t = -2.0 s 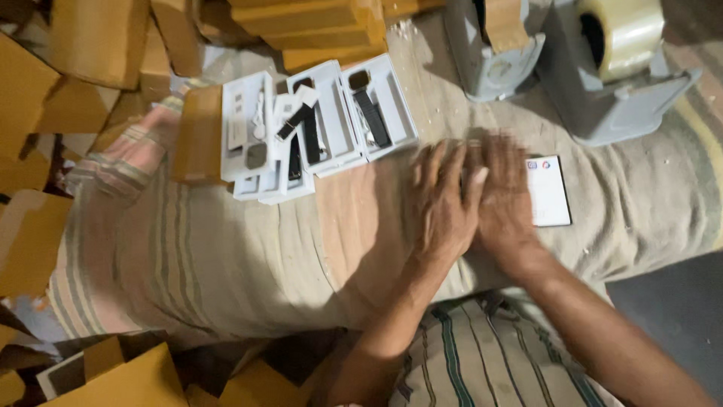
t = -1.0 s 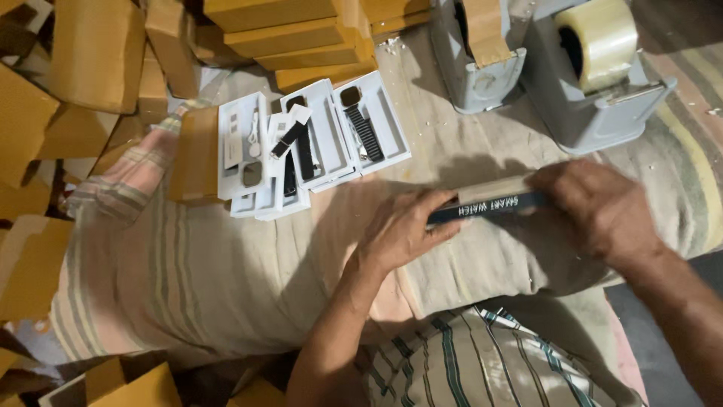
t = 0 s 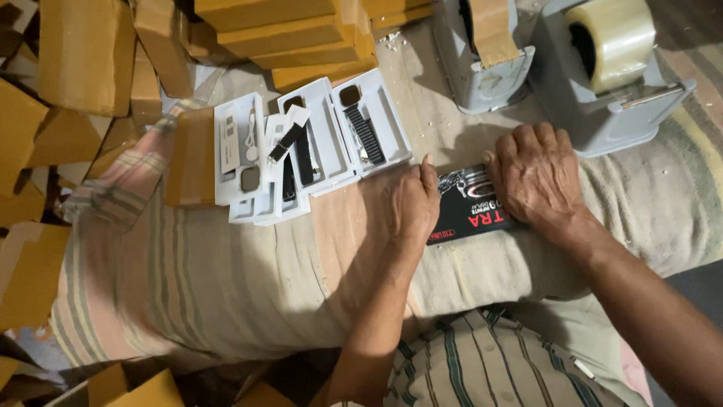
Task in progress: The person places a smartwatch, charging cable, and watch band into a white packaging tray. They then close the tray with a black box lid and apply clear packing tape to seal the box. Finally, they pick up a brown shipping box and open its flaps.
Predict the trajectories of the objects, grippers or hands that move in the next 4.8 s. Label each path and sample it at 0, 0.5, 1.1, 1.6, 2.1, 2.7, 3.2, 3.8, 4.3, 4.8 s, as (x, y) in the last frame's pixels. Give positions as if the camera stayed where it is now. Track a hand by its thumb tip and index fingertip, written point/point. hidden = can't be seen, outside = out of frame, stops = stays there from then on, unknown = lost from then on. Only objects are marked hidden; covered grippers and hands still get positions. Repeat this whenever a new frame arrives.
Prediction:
black smartwatch box with white back: (491, 199) (498, 196) (495, 191) (498, 190) (478, 193) (483, 190) (478, 191) (478, 192) (471, 195) (466, 196)
left hand: (428, 163)/(420, 188) (418, 176)/(414, 190) (475, 165)/(456, 148) (487, 169)/(469, 147) (463, 179)/(444, 154) (460, 173)/(448, 178) (455, 174)/(445, 180) (458, 178)/(446, 188) (445, 178)/(438, 170) (92, 86)/(116, 96)
right hand: (488, 159)/(504, 153) (443, 185)/(454, 140) (451, 209)/(438, 154) (492, 174)/(504, 127) (477, 180)/(490, 131) (480, 185)/(491, 164) (475, 185)/(490, 172) (473, 195)/(482, 195) (478, 209)/(476, 175) (463, 208)/(468, 189)

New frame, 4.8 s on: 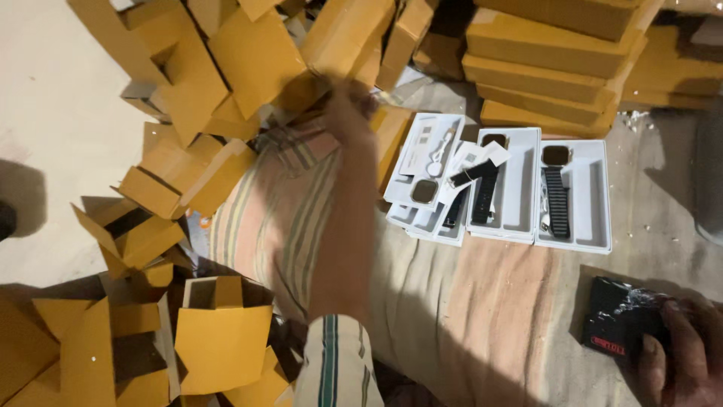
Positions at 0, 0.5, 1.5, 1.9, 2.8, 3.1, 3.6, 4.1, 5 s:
black smartwatch box with white back: (667, 333) (660, 341) outside outside outside stops
brown cardboard shipping box: (258, 59) (256, 61) (363, 124) (509, 201) outside outside outside outside outside
left hand: (342, 65)/(354, 79) (272, 51)/(301, 58) (329, 175)/(342, 185) (394, 289)/(406, 268) (591, 295)/(582, 324) (591, 282)/(577, 240) (621, 296)/(606, 240) (566, 267)/(608, 266) (590, 289)/(607, 267)
right hand: (643, 338)/(664, 323) (669, 360)/(677, 328) (650, 368)/(718, 300) outside outside outside outside outside outside

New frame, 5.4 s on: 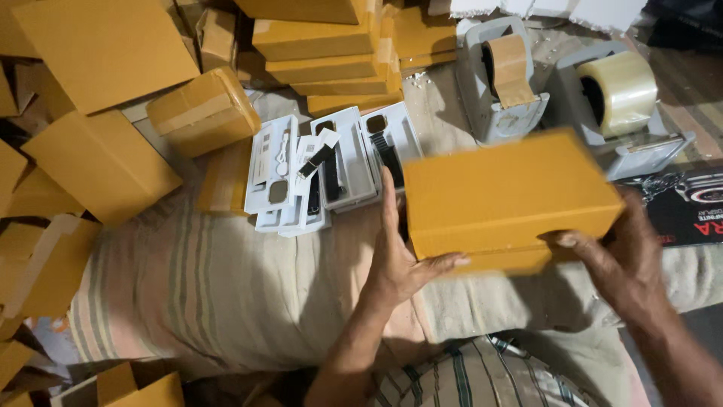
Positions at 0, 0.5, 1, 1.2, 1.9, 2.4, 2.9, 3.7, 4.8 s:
brown cardboard shipping box: (511, 203) (481, 205) (483, 204) (484, 207) (493, 224) (490, 227) (490, 225) (486, 227) (476, 240)
left hand: (458, 257)/(387, 181) (436, 262)/(421, 226) (443, 213)/(394, 184) (456, 204)/(416, 176) (478, 237)/(413, 181) (428, 205)/(424, 180) (407, 212)/(421, 181) (406, 216)/(413, 199) (407, 250)/(414, 209)
right hand: (563, 237)/(586, 197) (545, 267)/(528, 228) (580, 205)/(546, 207) (559, 218)/(531, 215) (569, 231)/(565, 233) (517, 229)/(563, 188) (561, 201)/(570, 156) (526, 214)/(520, 161) outside

